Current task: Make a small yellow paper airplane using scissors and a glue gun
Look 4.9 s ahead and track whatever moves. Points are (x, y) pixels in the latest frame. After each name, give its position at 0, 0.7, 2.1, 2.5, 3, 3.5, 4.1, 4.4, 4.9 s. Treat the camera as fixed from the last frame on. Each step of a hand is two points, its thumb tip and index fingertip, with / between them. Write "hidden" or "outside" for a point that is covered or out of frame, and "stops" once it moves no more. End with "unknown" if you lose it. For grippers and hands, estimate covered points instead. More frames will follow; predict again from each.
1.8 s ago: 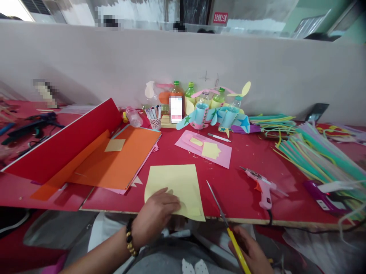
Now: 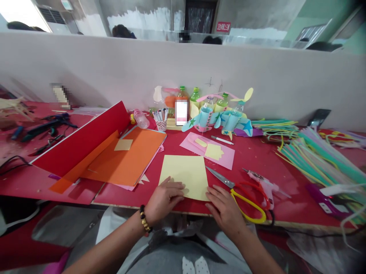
left hand: (183, 196)/(186, 199) (169, 213)/(171, 196) (166, 188)/(162, 192) (166, 188)/(161, 192) (166, 186)/(161, 189) (167, 185)/(161, 189) (166, 186)/(160, 190) (166, 186)/(167, 182) (190, 209)/(194, 192)
right hand: (209, 203)/(205, 194) (209, 202)/(206, 199) (205, 190)/(210, 197) stops

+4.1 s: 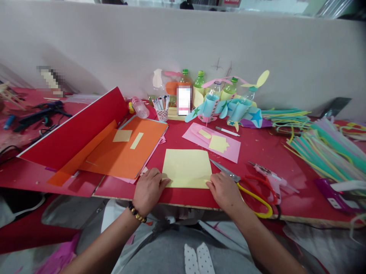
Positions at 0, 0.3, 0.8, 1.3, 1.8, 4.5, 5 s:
large yellow paper sheet: (186, 168) (186, 168) (186, 169) (186, 169) (186, 170) (180, 174) (179, 173)
left hand: (168, 180)/(163, 183) (169, 179)/(169, 175) (193, 203)/(198, 186) (194, 203)/(198, 186) (188, 204)/(192, 185) (196, 183)/(197, 168) (195, 182)/(197, 167)
right hand: (209, 182)/(212, 186) (209, 181)/(212, 185) (209, 182)/(212, 186) (204, 191)/(205, 176) (191, 215)/(194, 185) unknown

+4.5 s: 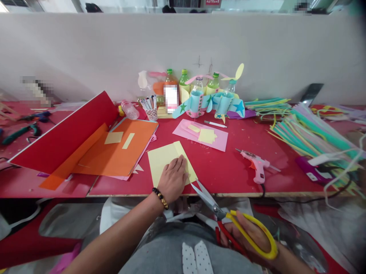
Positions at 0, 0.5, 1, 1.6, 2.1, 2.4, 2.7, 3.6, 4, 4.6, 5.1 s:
scissors with red and yellow handles: hidden hidden (219, 207) (211, 199) (212, 201) (210, 196) (212, 204) (213, 201) (214, 201) (215, 210) (215, 207)
large yellow paper sheet: (171, 166) (170, 166) (170, 164) (170, 164) (175, 167) (177, 167) (179, 173) (181, 175) (182, 181) (182, 185) (181, 190)
left hand: (186, 173)/(187, 159) (186, 172)/(187, 159) (187, 173)/(187, 159) (188, 173)/(188, 160) (191, 177)/(193, 163) (193, 178)/(194, 164) (195, 184)/(197, 169) (198, 181)/(198, 165) (199, 186)/(200, 169) (199, 179)/(201, 164) (199, 183)/(201, 168)

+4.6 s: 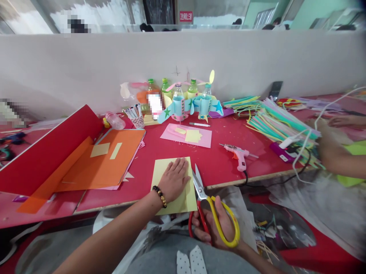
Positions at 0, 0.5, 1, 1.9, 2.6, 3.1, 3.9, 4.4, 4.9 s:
scissors with red and yellow handles: (203, 199) (203, 196) (205, 186) (211, 190) (209, 168) (207, 162) (198, 153) stops
large yellow paper sheet: (173, 184) (173, 188) (169, 190) (154, 169) (128, 157) (121, 161) (114, 159) stops
long yellow paper strip: hidden hidden (189, 193) hidden hidden hidden (175, 157) (177, 169) (183, 173)
left hand: (189, 176)/(189, 162) (189, 180)/(189, 165) (189, 184)/(190, 169) (169, 155)/(167, 142) (137, 137)/(140, 127) (122, 131)/(122, 133) (157, 153)/(154, 153) (165, 163)/(166, 166) (177, 174)/(174, 180)
right hand: (217, 195)/(199, 217) (215, 191)/(197, 211) (218, 182)/(200, 197) (212, 203)/(209, 202) (214, 175)/(217, 166) (211, 169)/(215, 160) (185, 161)/(191, 141) (184, 166)/(186, 171) (193, 164)/(190, 164)

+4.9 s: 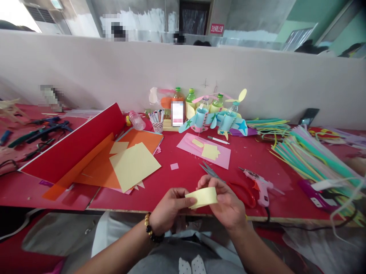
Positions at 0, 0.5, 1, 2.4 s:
long yellow paper strip: (202, 198) (197, 195) stops
left hand: (196, 199)/(191, 203) (192, 201)/(185, 209) (191, 201)/(183, 207) (188, 197)/(173, 198)
right hand: (219, 196)/(214, 192) (208, 194)/(203, 184) (209, 193)/(203, 194) (208, 191)/(202, 191)

